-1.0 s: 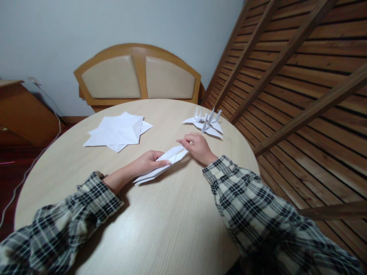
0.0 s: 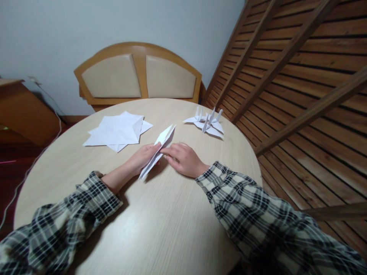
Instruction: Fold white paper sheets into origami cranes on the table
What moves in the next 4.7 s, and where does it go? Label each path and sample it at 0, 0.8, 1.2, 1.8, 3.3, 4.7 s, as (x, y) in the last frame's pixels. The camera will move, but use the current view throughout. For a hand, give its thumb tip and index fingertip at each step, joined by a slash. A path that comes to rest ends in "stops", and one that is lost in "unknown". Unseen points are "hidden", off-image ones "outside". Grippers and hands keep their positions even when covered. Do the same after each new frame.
partly folded white paper crane: (158, 151) (159, 151) (155, 146) (162, 138) (154, 138) (161, 144)
left hand: (163, 146)/(163, 153) (164, 151)/(164, 153) (160, 142)/(161, 143) (166, 135)/(168, 136) (156, 129)/(162, 128) (164, 137)/(165, 132)
right hand: (166, 157)/(159, 152) (168, 157)/(160, 158) (164, 161)/(156, 160) (165, 151)/(156, 145) (161, 161)/(153, 160) (166, 149)/(166, 140)

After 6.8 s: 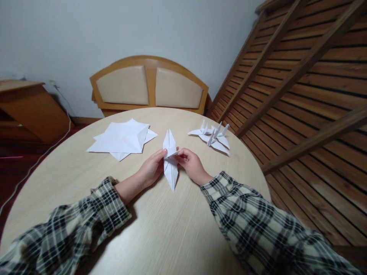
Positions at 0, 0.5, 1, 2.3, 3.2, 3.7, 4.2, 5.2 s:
left hand: (169, 150)/(174, 150) (170, 150)/(176, 153) (176, 155)/(175, 159) (170, 149)/(173, 158) (172, 152)/(170, 150) (174, 156)/(170, 154) (168, 149)/(169, 153) (168, 152)/(165, 155)
right hand: (173, 157)/(175, 158) (174, 157)/(179, 157) (172, 158)/(179, 159) (171, 158)/(178, 164) (175, 155)/(180, 162) (173, 157)/(177, 156) (176, 155)/(169, 153) (174, 163)/(167, 157)

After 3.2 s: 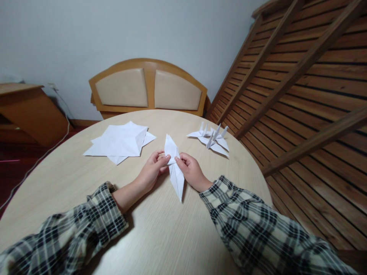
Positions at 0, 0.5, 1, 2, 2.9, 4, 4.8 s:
partly folded white paper crane: (174, 165) (174, 166) (164, 164) (165, 166) (168, 153) (169, 154) (172, 159)
left hand: (171, 156)/(168, 153) (172, 160)/(168, 158) (166, 153)/(167, 156) (167, 155)/(163, 159) (169, 157)/(169, 157) (175, 158)/(174, 162) (172, 158)/(173, 165)
right hand: (173, 158)/(178, 166) (171, 161)/(176, 159) (174, 159)/(168, 157) (172, 167)/(165, 161) (172, 161)/(173, 163) (172, 163)/(177, 158) (171, 160)/(177, 161)

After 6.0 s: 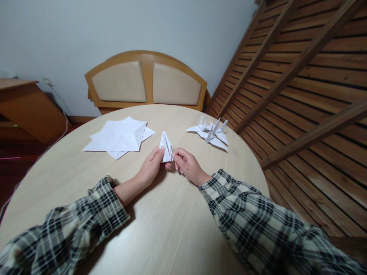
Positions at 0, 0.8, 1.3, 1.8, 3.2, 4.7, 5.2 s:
partly folded white paper crane: (166, 149) (172, 145) (174, 144) (173, 143) (168, 148) (176, 166) (171, 155)
left hand: (167, 148)/(168, 155) (169, 151)/(169, 151) (172, 154)/(170, 151) (169, 152)/(171, 151) (168, 151)/(168, 155) (178, 164)/(173, 171) (170, 152)/(169, 159)
right hand: (171, 155)/(172, 160) (172, 156)/(173, 153) (174, 154)/(174, 148) (174, 153)/(175, 143) (170, 157)/(170, 148) (178, 146)/(180, 158) (172, 154)/(175, 139)

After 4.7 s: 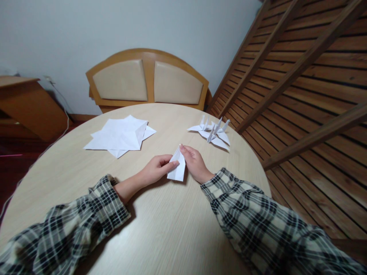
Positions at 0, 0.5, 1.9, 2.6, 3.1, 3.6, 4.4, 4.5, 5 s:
partly folded white paper crane: (177, 166) (172, 155) (170, 145) (171, 144) (172, 145) (172, 146) (172, 150) stops
left hand: (179, 163)/(174, 171) (172, 151)/(170, 158) (173, 154)/(172, 148) (173, 153)/(173, 156) (172, 154)/(174, 153) (172, 156)/(174, 152) (167, 150)/(172, 152) (169, 149)/(171, 153) (172, 153)/(173, 154)
right hand: (180, 146)/(181, 157) (174, 154)/(177, 139) (175, 153)/(173, 149) (175, 153)/(174, 150) (175, 153)/(171, 151) (177, 153)/(170, 152) (177, 154)/(173, 155) stops

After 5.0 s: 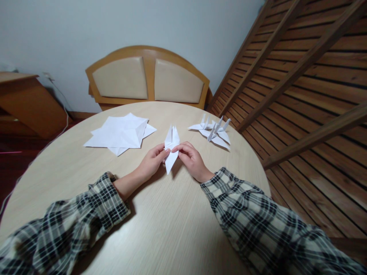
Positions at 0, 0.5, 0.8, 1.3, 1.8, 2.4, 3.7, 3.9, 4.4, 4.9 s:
left hand: (172, 151)/(174, 152) (173, 150)/(174, 152) (173, 151)/(171, 153) (174, 152)/(171, 154) (172, 150)/(170, 151) (171, 150)/(163, 148) (171, 149)/(171, 150) (171, 150)/(171, 151) (174, 151)/(173, 152) (174, 151)/(175, 152)
right hand: (178, 151)/(172, 153) (176, 151)/(178, 143) (177, 152)/(178, 143) (177, 152)/(177, 141) (175, 151)/(177, 139) (174, 151)/(178, 152) (175, 152)/(172, 145) (176, 150)/(179, 142) (176, 151)/(177, 143) (175, 151)/(174, 147)

